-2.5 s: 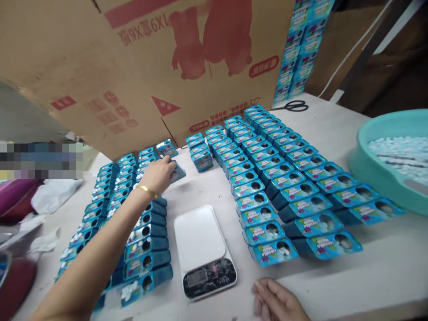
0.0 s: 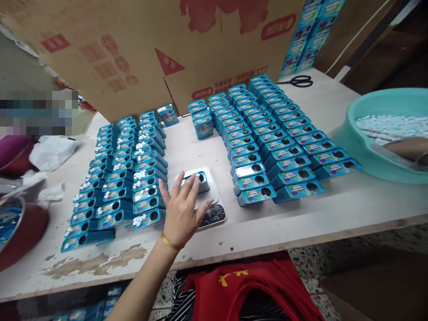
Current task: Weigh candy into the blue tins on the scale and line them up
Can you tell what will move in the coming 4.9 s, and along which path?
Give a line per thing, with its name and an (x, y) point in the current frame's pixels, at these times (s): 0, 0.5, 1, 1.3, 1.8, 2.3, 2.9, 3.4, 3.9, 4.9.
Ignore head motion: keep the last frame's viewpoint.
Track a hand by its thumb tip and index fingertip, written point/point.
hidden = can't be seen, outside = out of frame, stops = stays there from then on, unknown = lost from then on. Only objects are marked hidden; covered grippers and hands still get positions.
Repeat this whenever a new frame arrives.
blue candy tin: (198, 183) (198, 183) (198, 183) (198, 183) (198, 183) (198, 183) (203, 134) stops
blue candy tin: (167, 115) (167, 115) (167, 115) (167, 115) (167, 115) (167, 115) (167, 115) (165, 115) (179, 139) (197, 179)
left hand: (210, 201)/(204, 180) (189, 213)/(185, 193) (189, 249)/(187, 237) (187, 249)/(185, 238) (188, 249)/(186, 238) (196, 203)/(186, 179) (205, 138)/(204, 129) (167, 111)/(165, 107) (179, 135)/(177, 137) (188, 246)/(188, 241)

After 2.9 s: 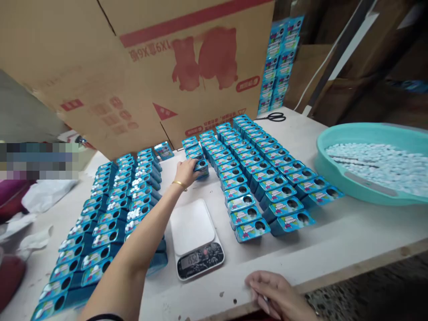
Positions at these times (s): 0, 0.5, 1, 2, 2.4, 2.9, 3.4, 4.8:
blue candy tin: (163, 151) (164, 151) (177, 174) (195, 214) stops
left hand: (200, 172)/(199, 164) (166, 148)/(165, 145) (176, 172)/(174, 173) (185, 301)/(185, 295) (175, 257)/(175, 239) (179, 238)/(177, 224) (159, 242)/(161, 228) (200, 230)/(195, 207)

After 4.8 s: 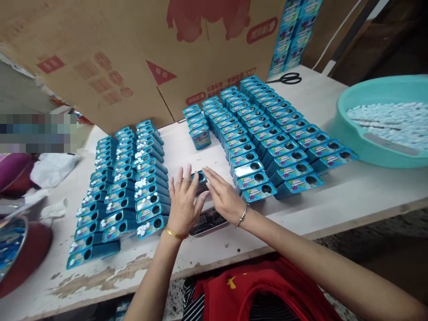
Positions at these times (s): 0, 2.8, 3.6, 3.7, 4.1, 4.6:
left hand: (204, 194)/(198, 173) (180, 244)/(181, 239) (185, 215)/(175, 198) (189, 210)/(176, 191) (198, 200)/(195, 183) (169, 217)/(165, 205)

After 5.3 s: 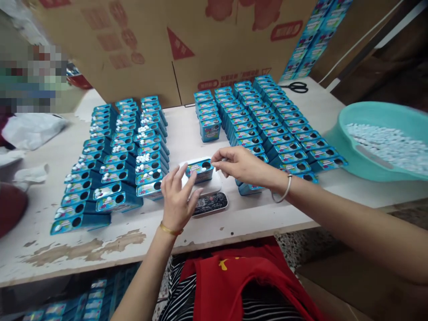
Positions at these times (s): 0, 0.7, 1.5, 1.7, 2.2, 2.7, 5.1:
blue candy tin: (200, 170) (200, 170) (200, 170) (200, 170) (212, 132) stops
left hand: (200, 190)/(198, 173) (184, 191)/(181, 177) (194, 182)/(190, 164) (193, 182)/(189, 164) (214, 135)/(214, 127) (170, 183)/(163, 175) unknown
right hand: (212, 165)/(212, 168) (215, 156)/(207, 148) (219, 185)/(216, 184) (213, 160)/(205, 156) (233, 212)/(231, 220) (234, 214)/(230, 220) (365, 115)/(360, 120)

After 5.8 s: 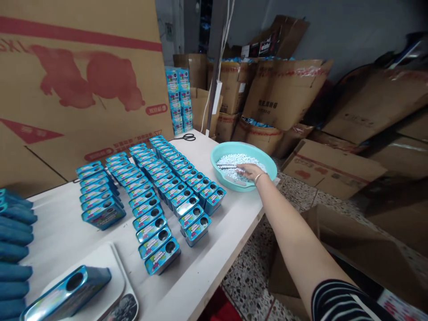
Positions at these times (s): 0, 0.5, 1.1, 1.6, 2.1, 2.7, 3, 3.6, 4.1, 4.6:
handful of white candies: (240, 170) (161, 225) (117, 254) (73, 284) outside outside outside outside outside outside
right hand: (235, 160)/(234, 161) (152, 218)/(152, 215) (58, 311)/(56, 317) (63, 301)/(58, 306) (54, 297)/(48, 302) outside outside outside outside outside

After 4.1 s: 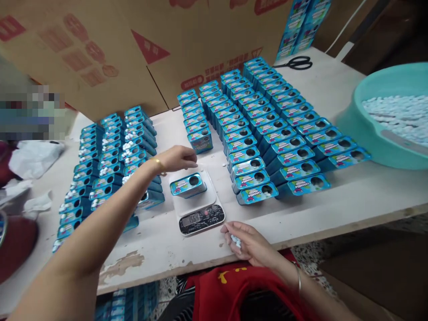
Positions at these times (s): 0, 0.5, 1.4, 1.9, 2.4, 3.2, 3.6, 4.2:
blue candy tin: (188, 185) (188, 185) (188, 185) (188, 185) (188, 185) (198, 157) (205, 146) (201, 154)
handful of white candies: (235, 241) (234, 238) (242, 241) (239, 237) (236, 233) (241, 240) (241, 244) (237, 232)
left hand: (198, 166)/(193, 165) (198, 166)/(197, 168) (177, 165)/(179, 164) (202, 160)/(206, 159) (216, 157)/(215, 159) (198, 165)/(196, 153) (201, 155)/(199, 139) (142, 210)/(143, 207)

